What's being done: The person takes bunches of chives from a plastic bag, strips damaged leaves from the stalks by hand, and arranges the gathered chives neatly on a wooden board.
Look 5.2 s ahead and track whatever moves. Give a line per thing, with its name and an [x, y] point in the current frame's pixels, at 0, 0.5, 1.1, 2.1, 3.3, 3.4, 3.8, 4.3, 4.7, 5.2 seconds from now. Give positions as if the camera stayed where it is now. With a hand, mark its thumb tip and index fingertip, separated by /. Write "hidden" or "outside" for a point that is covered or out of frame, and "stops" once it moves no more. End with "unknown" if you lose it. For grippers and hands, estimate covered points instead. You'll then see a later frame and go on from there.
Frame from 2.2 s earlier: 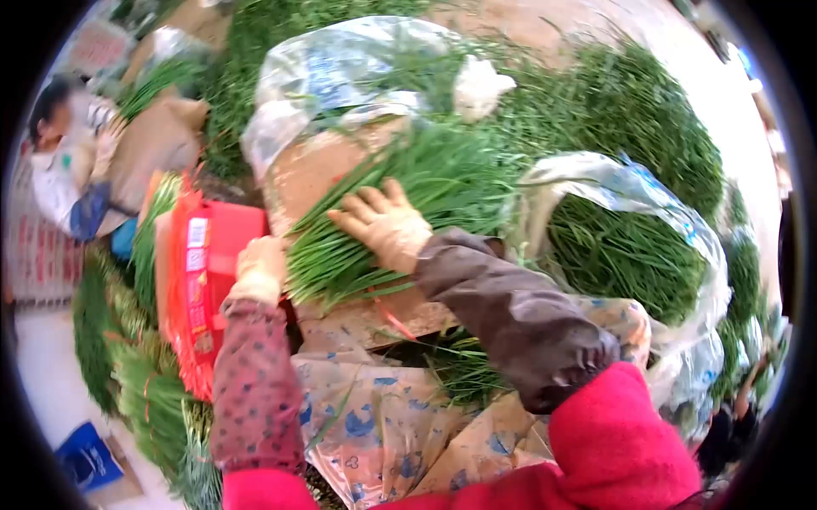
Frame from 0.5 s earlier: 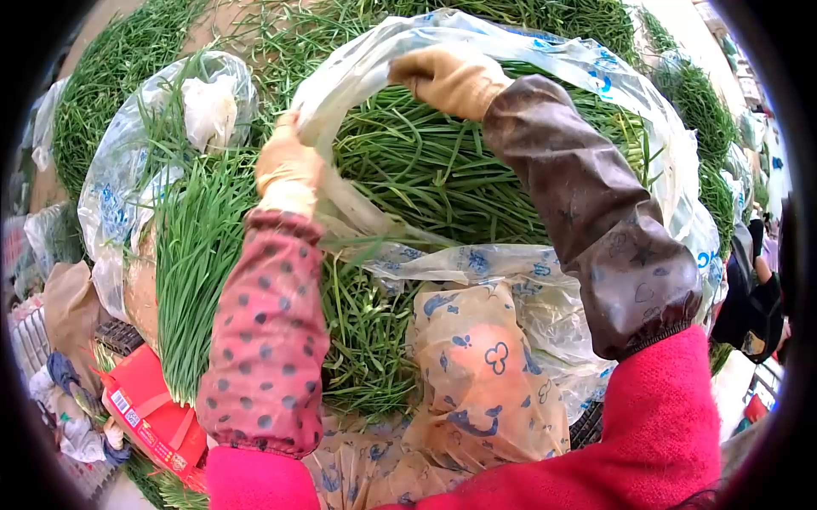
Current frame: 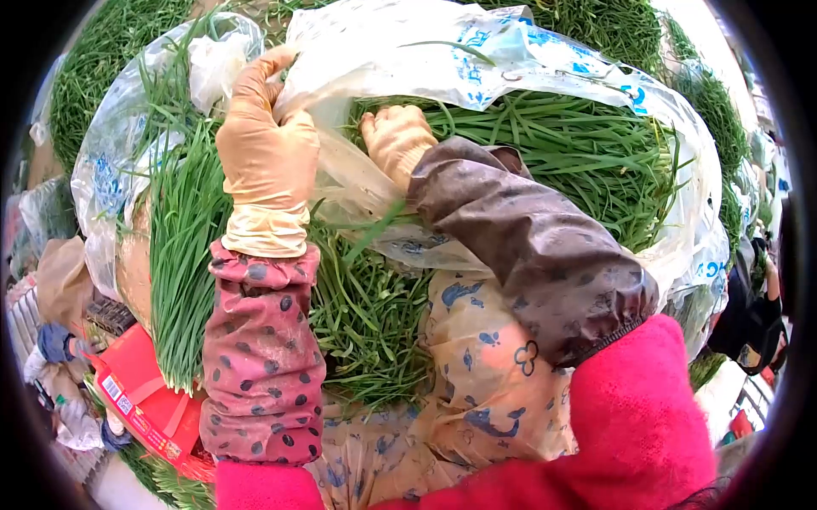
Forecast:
clear plastic bag with blue print: [440, 57] [395, 46] [379, 47] [467, 47] [466, 41] stops
bunch of green chives: hidden hidden hidden [443, 131] [455, 169] [452, 175] [454, 181] [567, 65] [525, 157] [589, 135]
left hand: [286, 110]/[289, 56] [304, 89]/[296, 43] [285, 100]/[279, 61] [351, 91]/[339, 71] [441, 205]/[418, 149] [440, 208]/[413, 156] [445, 212]/[439, 167] [410, 230]/[416, 209] [466, 195]/[458, 159] [468, 198]/[470, 148]
right hand: [383, 150]/[373, 118] [383, 47]/[390, 24] [407, 68]/[415, 46] [483, 153]/[471, 110] [391, 125]/[390, 79] [405, 156]/[404, 101] [455, 194]/[413, 141] [530, 73]/[544, 7] [506, 202]/[483, 111] [563, 161]/[574, 97]

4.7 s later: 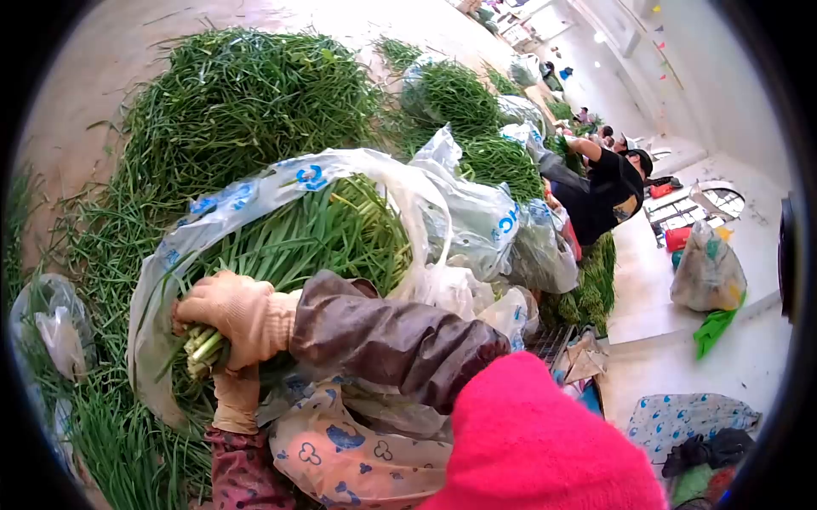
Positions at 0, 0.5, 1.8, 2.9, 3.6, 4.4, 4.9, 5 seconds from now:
bunch of green chives: [223, 329] [223, 303] hidden hidden hidden outside outside outside
right hand: [231, 364]/[183, 322] [219, 333]/[195, 295] unknown

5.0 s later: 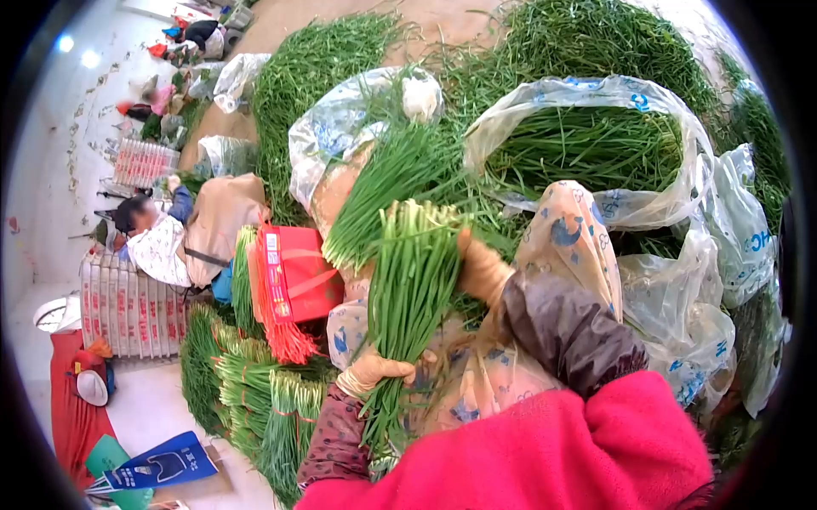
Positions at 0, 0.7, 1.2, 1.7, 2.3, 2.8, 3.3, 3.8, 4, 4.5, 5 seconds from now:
bunch of green chives: [408, 300] [422, 342] [395, 333] [404, 340] [430, 347] [394, 326] [360, 306] [421, 337] [419, 340] [447, 334] [412, 336]
left hand: [411, 369]/[425, 337] [416, 410]/[420, 376] [410, 396]/[402, 358] [396, 411]/[390, 365] [410, 369]/[394, 329] unknown
right hand: [467, 233]/[425, 241] [521, 173]/[508, 173] [416, 315]/[412, 285] [490, 250]/[495, 236] [414, 345]/[399, 316] unknown

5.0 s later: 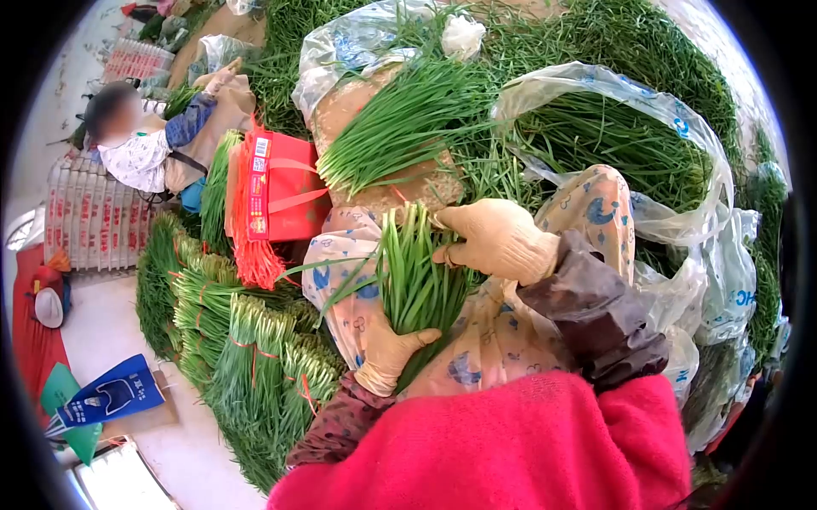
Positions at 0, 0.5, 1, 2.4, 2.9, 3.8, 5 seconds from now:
bunch of green chives: [421, 280] [427, 284] [427, 288] [483, 303] [485, 300] [457, 298] [412, 294]
single chive stalk with loose leaves: [342, 270] [342, 270] [342, 270] [388, 260] [370, 234] hidden hidden
left hand: [436, 332]/[405, 297] [427, 320]/[415, 302] [428, 323]/[411, 301] [462, 342]/[450, 322] [460, 341]/[449, 316] [437, 339]/[442, 306] [398, 331]/[397, 303]
right hand: [445, 253]/[450, 229] [495, 203]/[495, 193] [437, 220]/[437, 207] [440, 253]/[439, 235] [418, 224]/[411, 211] [452, 238]/[440, 205] [448, 219]/[440, 198]

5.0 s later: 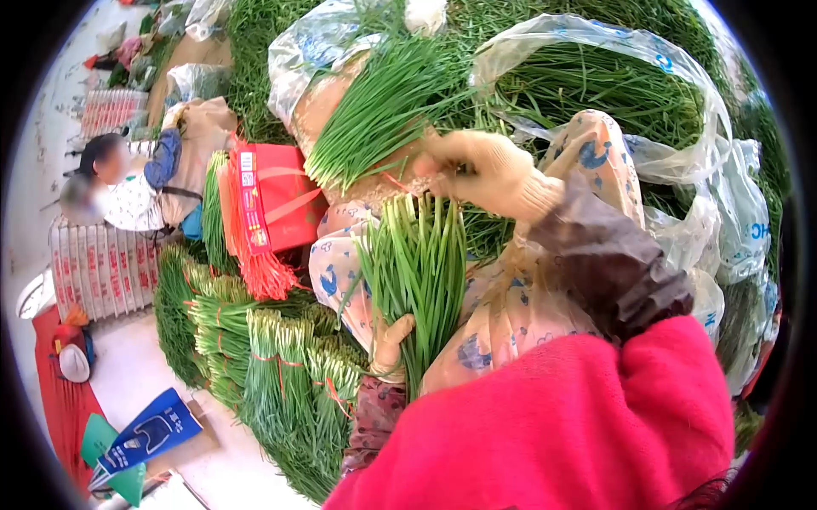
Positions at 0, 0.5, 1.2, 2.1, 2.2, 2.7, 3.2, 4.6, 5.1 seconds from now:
bunch of green chives: [419, 278] [424, 275] [427, 272] [404, 274] [404, 275] [406, 304] [419, 275] [418, 276] [422, 261]
left hand: [410, 318]/[406, 290] [414, 318]/[415, 292] [418, 327]/[414, 290] [411, 326]/[402, 294] [411, 325]/[402, 293] [421, 323]/[410, 287] [416, 336]/[410, 295] [404, 318]/[393, 279] [464, 309]/[398, 234]
right hand: [436, 194]/[425, 175] [521, 293]/[489, 283] [471, 163]/[460, 128] [460, 189]/[451, 162] [439, 191]/[429, 171] [409, 289]/[384, 289] [494, 152]/[488, 120] [453, 247]/[384, 189] [425, 283]/[377, 221]

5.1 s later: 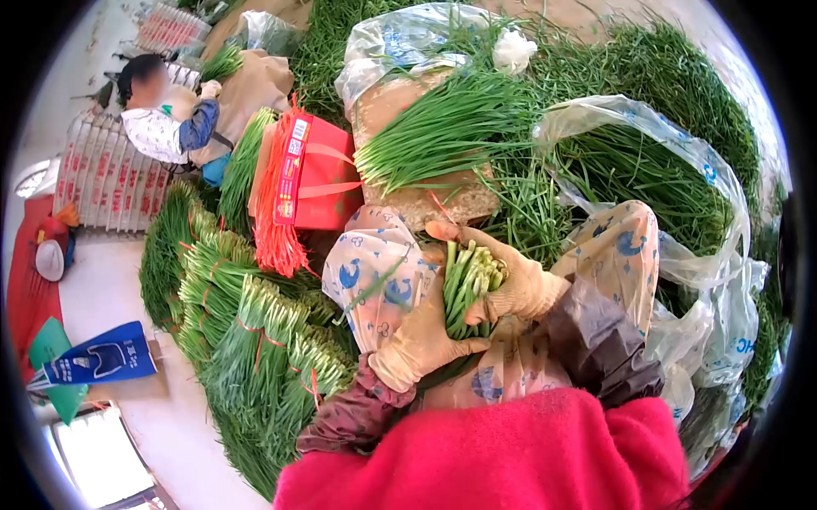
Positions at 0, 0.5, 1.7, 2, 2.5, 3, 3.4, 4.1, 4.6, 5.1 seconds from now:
bunch of green chives: [468, 291] [618, 70] [475, 185] [608, 176] [571, 169] [453, 65] [417, 135] [424, 130] stops
left hand: [486, 344]/[445, 256] [424, 326]/[403, 275] [476, 207]/[456, 139] [453, 204]/[438, 188] [528, 199]/[518, 181] [443, 191]/[438, 187] [438, 185]/[431, 183] [422, 172]/[421, 176] [390, 136]/[386, 140] [454, 236]/[465, 231]

